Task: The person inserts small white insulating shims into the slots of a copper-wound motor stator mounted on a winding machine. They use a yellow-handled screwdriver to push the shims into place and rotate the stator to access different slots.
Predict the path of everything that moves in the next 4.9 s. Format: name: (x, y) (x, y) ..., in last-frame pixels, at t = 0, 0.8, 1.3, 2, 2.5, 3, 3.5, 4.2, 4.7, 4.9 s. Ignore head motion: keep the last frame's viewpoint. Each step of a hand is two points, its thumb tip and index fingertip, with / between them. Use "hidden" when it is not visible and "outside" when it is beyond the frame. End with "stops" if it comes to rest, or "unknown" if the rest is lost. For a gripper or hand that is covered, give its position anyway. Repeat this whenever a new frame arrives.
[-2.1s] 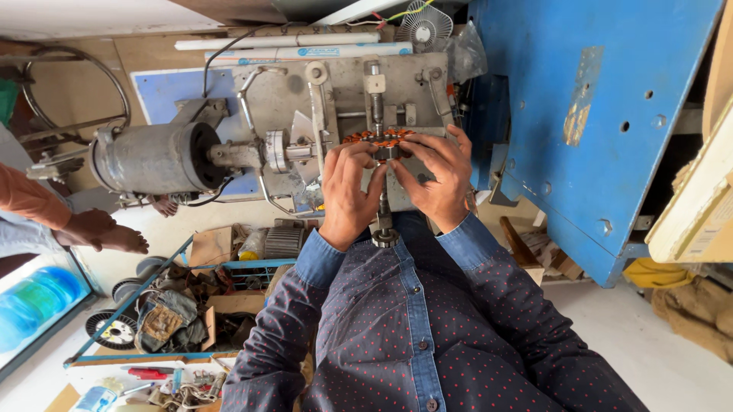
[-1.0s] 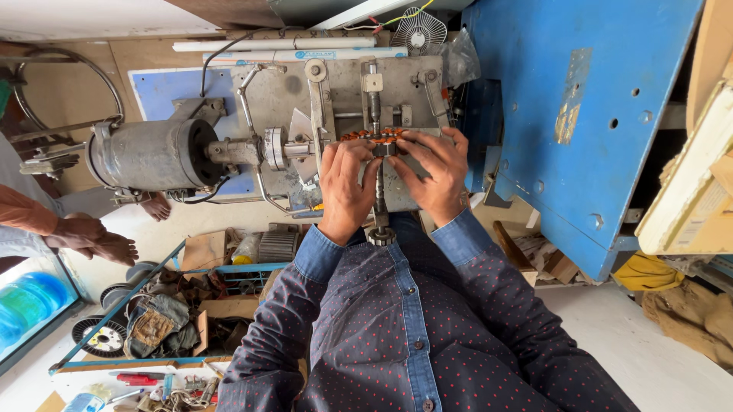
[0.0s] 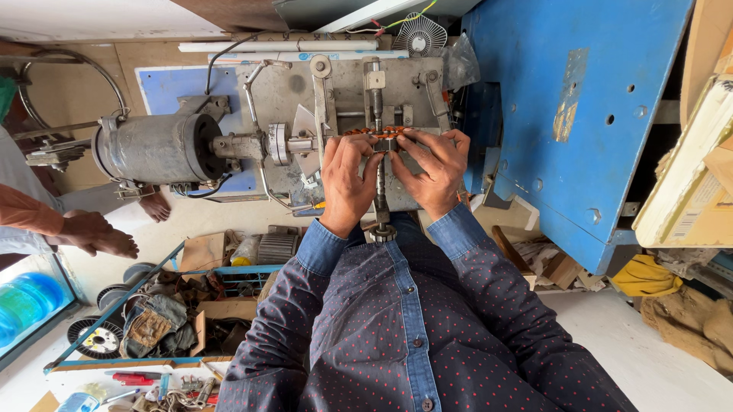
yellow-handled screwdriver: (318, 206) (318, 206) (318, 206) (318, 206) (325, 205) (281, 248) (356, 153) (375, 158) (371, 180) (367, 189)
left hand: (378, 154)/(368, 152) (327, 221)/(321, 223) (305, 193)/(297, 193) (306, 186)/(299, 183) (328, 203)/(324, 190) (292, 244)/(284, 237) (369, 159)/(360, 145) (389, 164)/(375, 148) (385, 179)/(376, 166) (380, 186)/(375, 172)
right hand: (392, 152)/(399, 139) (397, 148)/(406, 131) (408, 141)/(416, 125) (411, 141)/(418, 123) (406, 147)/(410, 128) (396, 158)/(399, 130) (396, 156)/(394, 134) (394, 156)/(392, 134) stops

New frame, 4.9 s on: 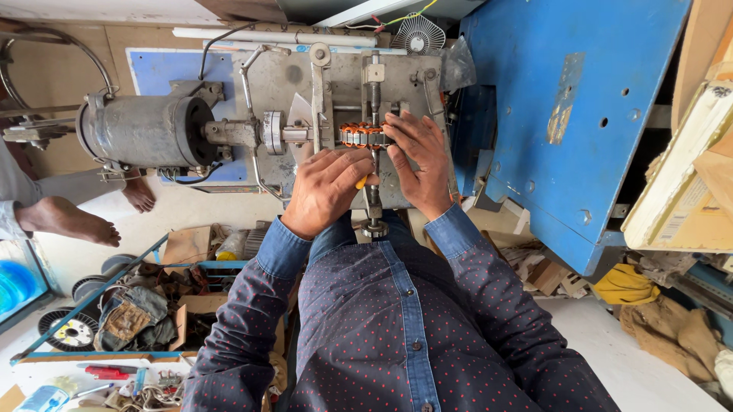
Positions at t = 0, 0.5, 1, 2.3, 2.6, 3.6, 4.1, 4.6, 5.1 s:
yellow-handled screwdriver: (362, 181) (358, 184) (357, 180) (358, 180) (356, 178) (365, 198) (364, 198) (378, 200) (383, 158)
left hand: (375, 179)/(371, 164) (372, 183)/(367, 168) (373, 178)/(366, 167) (377, 174)/(368, 167) (375, 174)/(366, 166) (382, 188)/(376, 178) (379, 185)/(371, 175) (381, 193)/(386, 179) (405, 194)/(406, 174)

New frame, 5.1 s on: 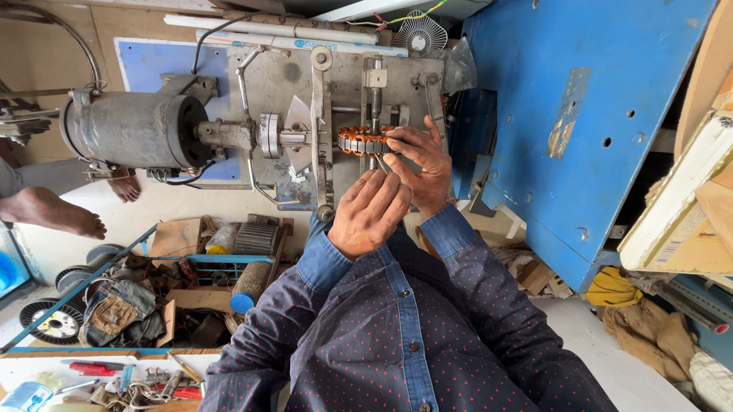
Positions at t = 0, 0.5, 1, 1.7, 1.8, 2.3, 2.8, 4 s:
yellow-handled screwdriver: (383, 167) (380, 177) hidden hidden hidden (277, 172) stops
small white insulating shim: hidden hidden hidden hidden hidden hidden (356, 244) (382, 207)
left hand: (403, 203)/(406, 184) (396, 226)/(402, 207) (292, 200)/(297, 180) (319, 154)/(303, 151) (319, 154)/(304, 150) (302, 189)/(294, 188) (351, 243)/(351, 236) (380, 222)/(374, 210)
right hand: (385, 156)/(388, 144) (389, 151)/(392, 136) (397, 145)/(399, 129) (422, 172)/(435, 139) (425, 175)/(436, 144) (426, 200)/(431, 184) (360, 257)/(360, 244) (391, 198)/(386, 204)

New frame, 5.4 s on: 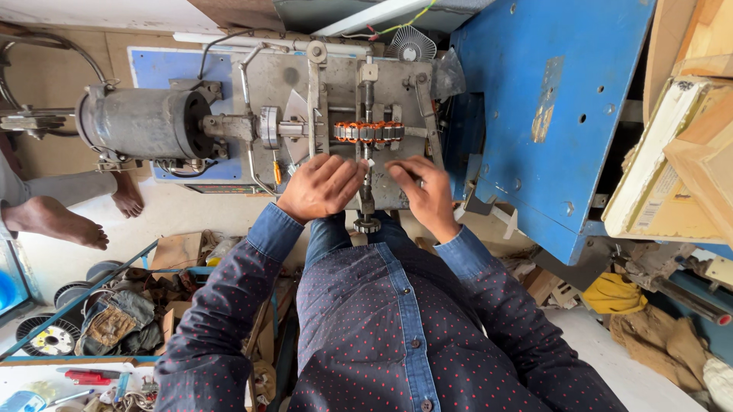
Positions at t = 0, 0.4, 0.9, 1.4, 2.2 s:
small white insulating shim: (370, 162) (370, 169) (367, 167) (367, 151) (369, 148)
right hand: (392, 171)/(389, 166) (379, 171)/(374, 173) (376, 168)/(371, 176) (376, 159)/(369, 160) (375, 157)/(369, 156)

